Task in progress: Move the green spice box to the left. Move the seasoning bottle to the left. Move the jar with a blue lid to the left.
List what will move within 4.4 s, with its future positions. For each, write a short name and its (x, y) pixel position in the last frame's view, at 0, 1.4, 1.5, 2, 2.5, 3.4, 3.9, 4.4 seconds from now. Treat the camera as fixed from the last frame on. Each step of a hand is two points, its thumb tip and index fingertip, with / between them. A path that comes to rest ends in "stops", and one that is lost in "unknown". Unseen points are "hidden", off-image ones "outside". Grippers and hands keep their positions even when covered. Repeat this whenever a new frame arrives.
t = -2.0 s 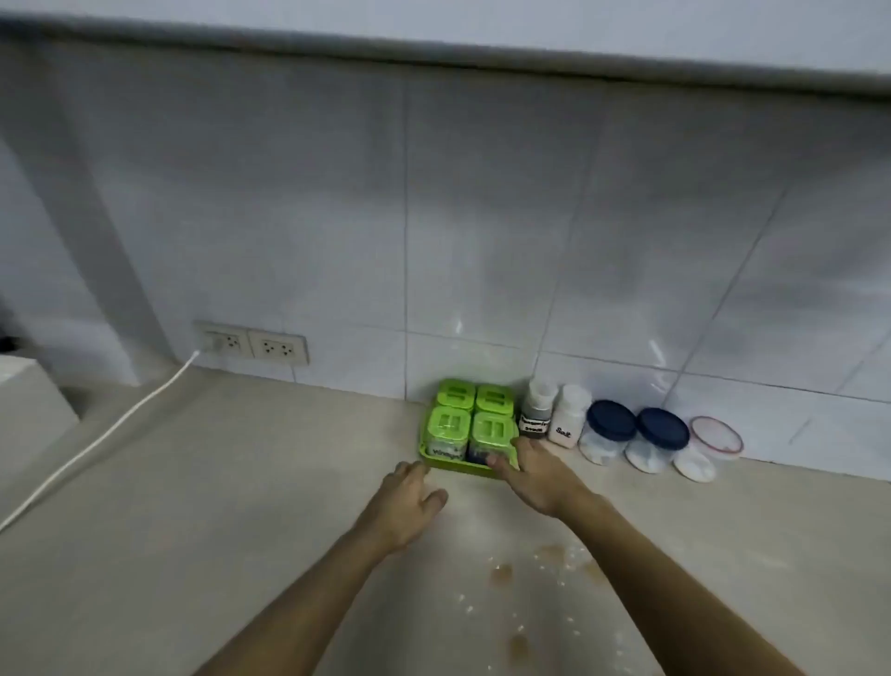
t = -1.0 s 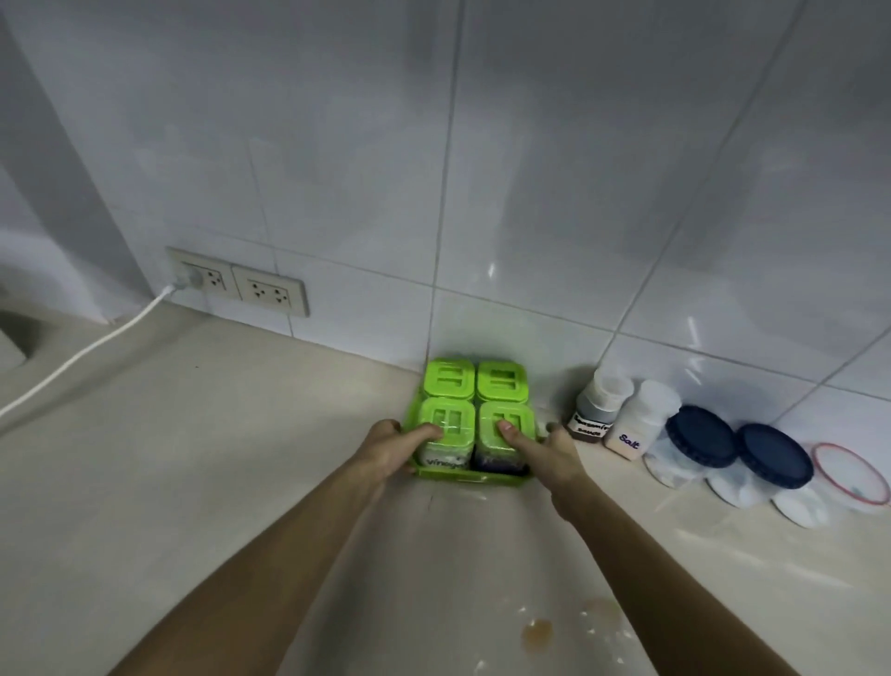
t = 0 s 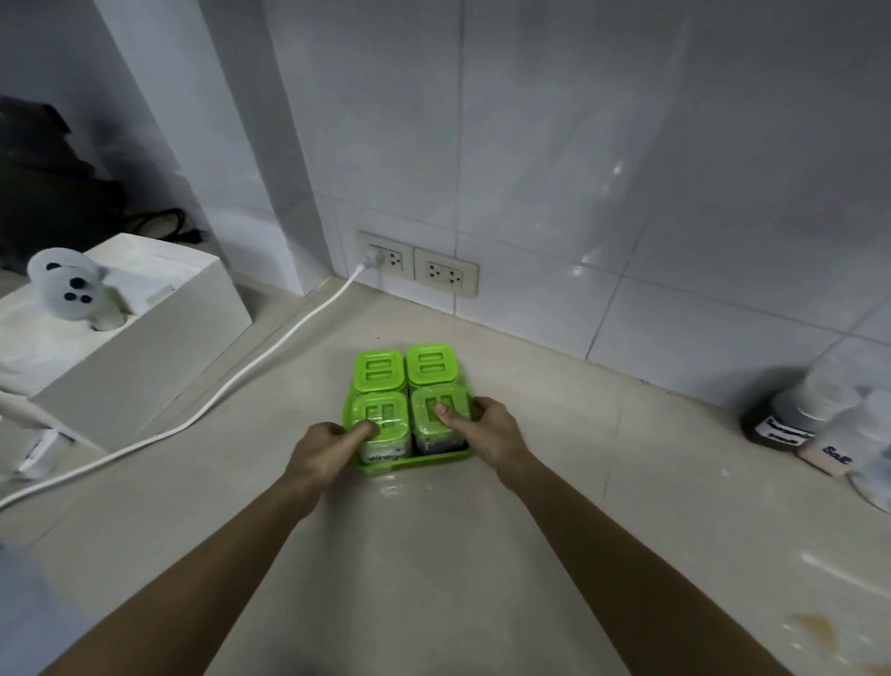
dark seasoning sauce bottle: (796, 415) (709, 404) (663, 395) (506, 375) (498, 372) (491, 348) stops
white salt bottle: (852, 436) (781, 410) (736, 393) (548, 371) (534, 368) (533, 356) stops
jar with blue lid: (877, 481) (877, 481) (877, 481) (877, 481) (877, 481) (877, 481) outside (703, 428)
jar with blue lid: outside outside outside outside outside outside outside (838, 456)
left hand: (380, 427)/(363, 447) (741, 398)/(737, 365) (682, 385)/(677, 357) (522, 365)/(511, 341) (511, 362)/(498, 332) (878, 490)/(845, 434) outside (763, 463)/(757, 397)
right hand: (438, 406)/(451, 409) (795, 398)/(820, 364) (739, 383)/(760, 347) (555, 360)/(560, 325) (536, 358)/(538, 318) outside outside (854, 480)/(874, 412)

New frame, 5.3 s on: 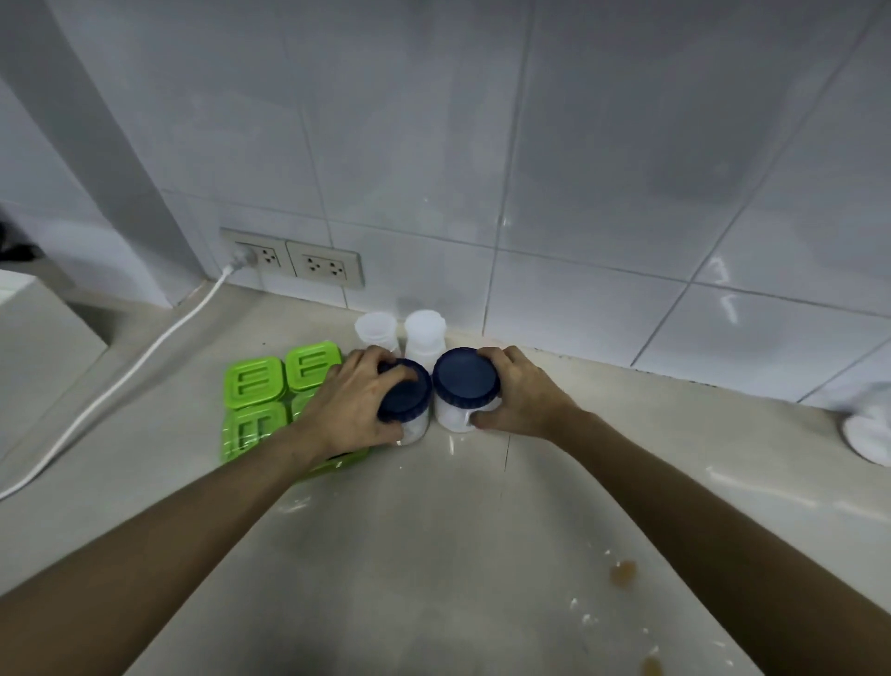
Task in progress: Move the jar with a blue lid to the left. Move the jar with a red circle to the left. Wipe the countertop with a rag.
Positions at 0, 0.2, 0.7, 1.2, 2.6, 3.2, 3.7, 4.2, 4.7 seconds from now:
clear jar with red-rimmed lid: (870, 432) (870, 432) (870, 432) (870, 432) (662, 410) (460, 444) stops
left hand: (405, 432)/(412, 377) (415, 414)/(411, 375) (382, 425)/(398, 391) (511, 400)/(512, 389) (561, 486)/(567, 465) (422, 545)/(427, 526) outside/(501, 651) outside outside
right hand: (471, 418)/(479, 358) (478, 413)/(487, 361) (473, 409)/(490, 368) (587, 406)/(595, 377) (646, 444)/(695, 376) (427, 483)/(487, 413) outside/(635, 621) outside outside

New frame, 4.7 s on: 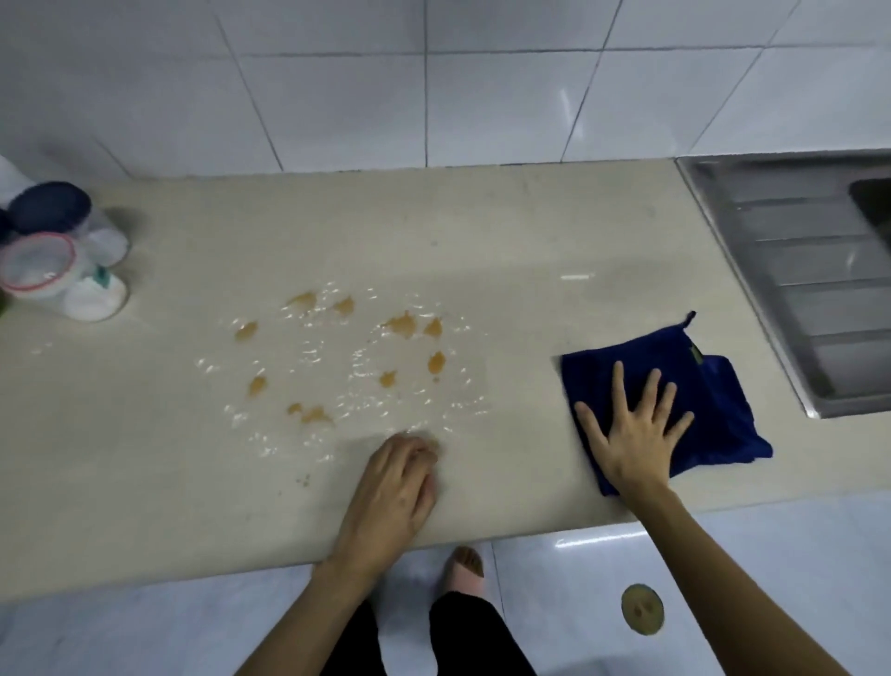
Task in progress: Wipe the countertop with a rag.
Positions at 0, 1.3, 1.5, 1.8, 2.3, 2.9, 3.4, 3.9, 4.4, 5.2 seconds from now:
dark blue rag: (663, 401) (479, 420) (348, 418) (422, 351) (284, 320) (344, 324) (264, 373) (421, 319) (521, 344) (348, 351)
left hand: (428, 477)/(431, 462) (152, 461)/(152, 433) (124, 456)/(133, 428) (139, 434)/(144, 404) (118, 433)/(117, 402) (118, 435)/(119, 408) (118, 438)/(118, 407) (119, 439)/(121, 412) (127, 435)/(121, 412) (128, 429)/(128, 402)
right hand: (583, 402)/(624, 366) (386, 445)/(422, 404) (248, 469)/(276, 419) (347, 378)/(375, 336) (248, 358)/(259, 317) (326, 359)/(329, 318) (227, 431)/(227, 386) (350, 344)/(369, 308) (469, 354)/(486, 320) (304, 402)/(315, 358)

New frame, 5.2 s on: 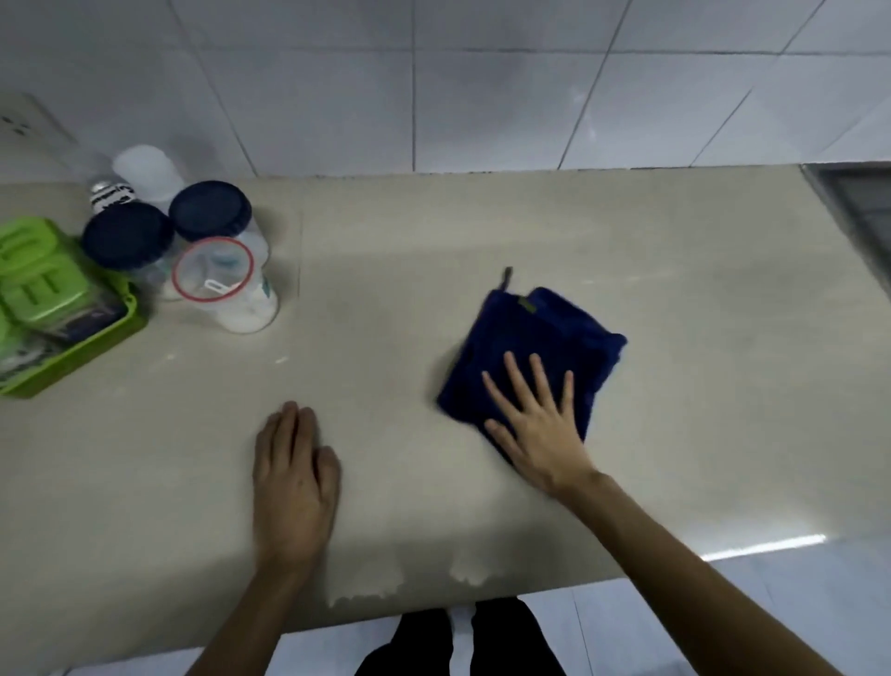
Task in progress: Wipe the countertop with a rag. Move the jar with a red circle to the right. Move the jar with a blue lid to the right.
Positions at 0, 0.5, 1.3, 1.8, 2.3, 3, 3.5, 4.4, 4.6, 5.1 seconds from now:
jar with blue lid: (132, 247) (132, 247) (132, 247) (132, 247) (132, 247) (132, 247) (132, 247) (132, 247) (132, 249) (206, 248)
jar with blue lid: (217, 219) (217, 219) (217, 219) (217, 219) (217, 219) (217, 219) (217, 219) (221, 225) (221, 225) (321, 226)
clear jar with red-rimmed lid: (226, 283) (226, 283) (226, 283) (226, 283) (225, 279) (595, 176) (617, 163) stops
dark blue rag: (532, 365) (605, 345) (507, 442) (483, 382) stops
left hand: (317, 449)/(301, 419) (318, 450)/(302, 419) (490, 506)/(488, 450) (276, 418)/(275, 406) (237, 402)/(236, 385) (487, 244)/(483, 240) (479, 240)/(477, 240) (205, 332)/(203, 319) (154, 264)/(90, 236) (239, 273)/(188, 220)
right hand: (488, 419)/(489, 372) (532, 378)/(541, 337) (529, 518)/(542, 452) (357, 368)/(363, 319) (194, 322)/(225, 244) (572, 185)/(625, 138) (590, 161)/(654, 125) (205, 252)/(211, 199) (206, 247)/(211, 198) (315, 253)/(327, 204)

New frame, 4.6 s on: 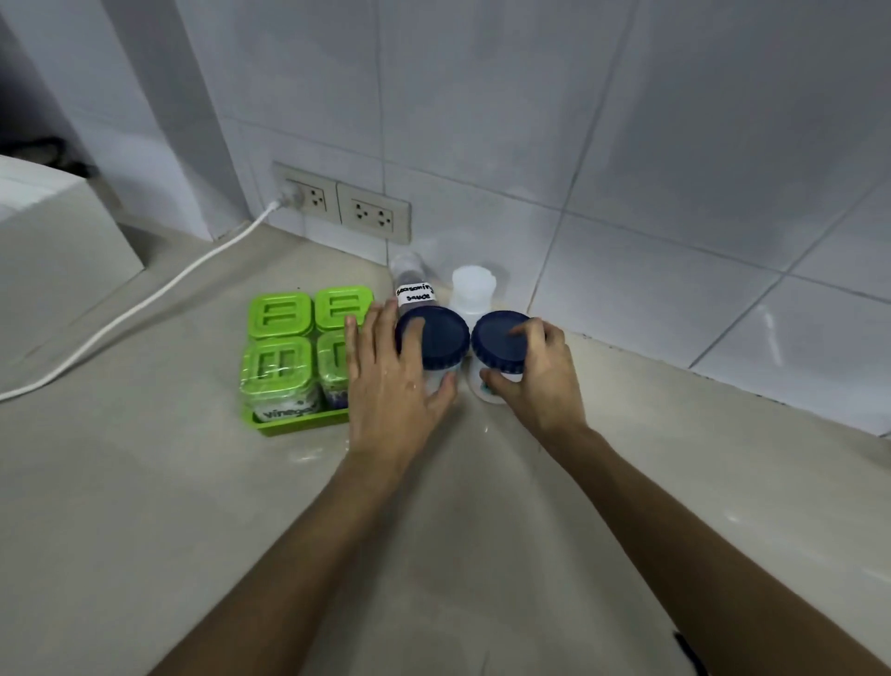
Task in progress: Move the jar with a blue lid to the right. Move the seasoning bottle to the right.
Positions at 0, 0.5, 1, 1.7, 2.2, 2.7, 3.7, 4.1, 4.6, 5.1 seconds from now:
dark seasoning sauce bottle: (412, 284) (412, 284) (412, 284) (412, 284) (412, 284) (412, 284) (455, 299) (656, 365) (717, 371) (720, 368)
white salt bottle: (473, 290) (473, 290) (473, 290) (473, 290) (473, 290) (462, 320) (536, 347) (709, 383) (750, 385) (750, 383)
jar with blue lid: (433, 351) (495, 382) (768, 412) (854, 420) (834, 422) stops
jar with blue lid: (501, 354) (601, 399) (856, 436) outside outside stops
left hand: (447, 374)/(412, 329) (535, 427)/(511, 354) (826, 447)/(799, 380) outside/(873, 380) (530, 369)/(535, 351) (399, 279)/(386, 252) (492, 268)/(473, 241) (713, 357)/(693, 312) (768, 355)/(754, 319) (773, 355)/(762, 317)
right hand: (486, 372)/(514, 332) (599, 430)/(635, 386) (887, 472)/outside outside (638, 433)/(642, 405) (453, 307)/(457, 263) (557, 338)/(557, 302) (757, 375)/(758, 332) (805, 378)/(822, 340) (817, 383)/(838, 341)

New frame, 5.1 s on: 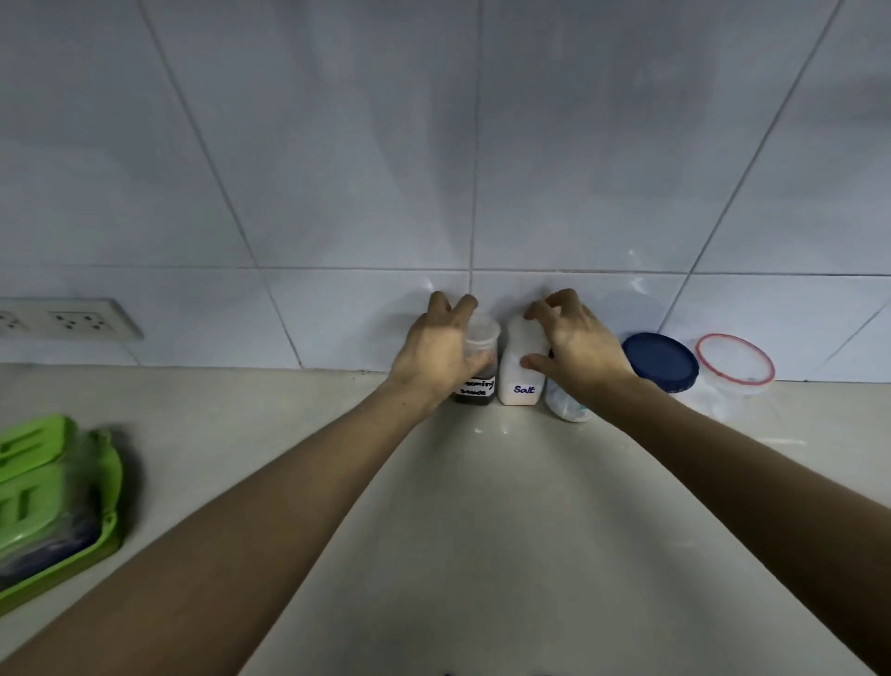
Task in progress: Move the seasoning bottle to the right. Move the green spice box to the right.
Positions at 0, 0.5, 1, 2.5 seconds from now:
green spice box: (53, 505) (53, 505) (36, 511) (389, 399)
left hand: (480, 348)/(466, 315) (136, 484)/(147, 484) outside (334, 383)/(335, 405)
right hand: (531, 358)/(536, 315) (286, 472)/(291, 452) (26, 493)/(89, 504) (419, 386)/(432, 404)

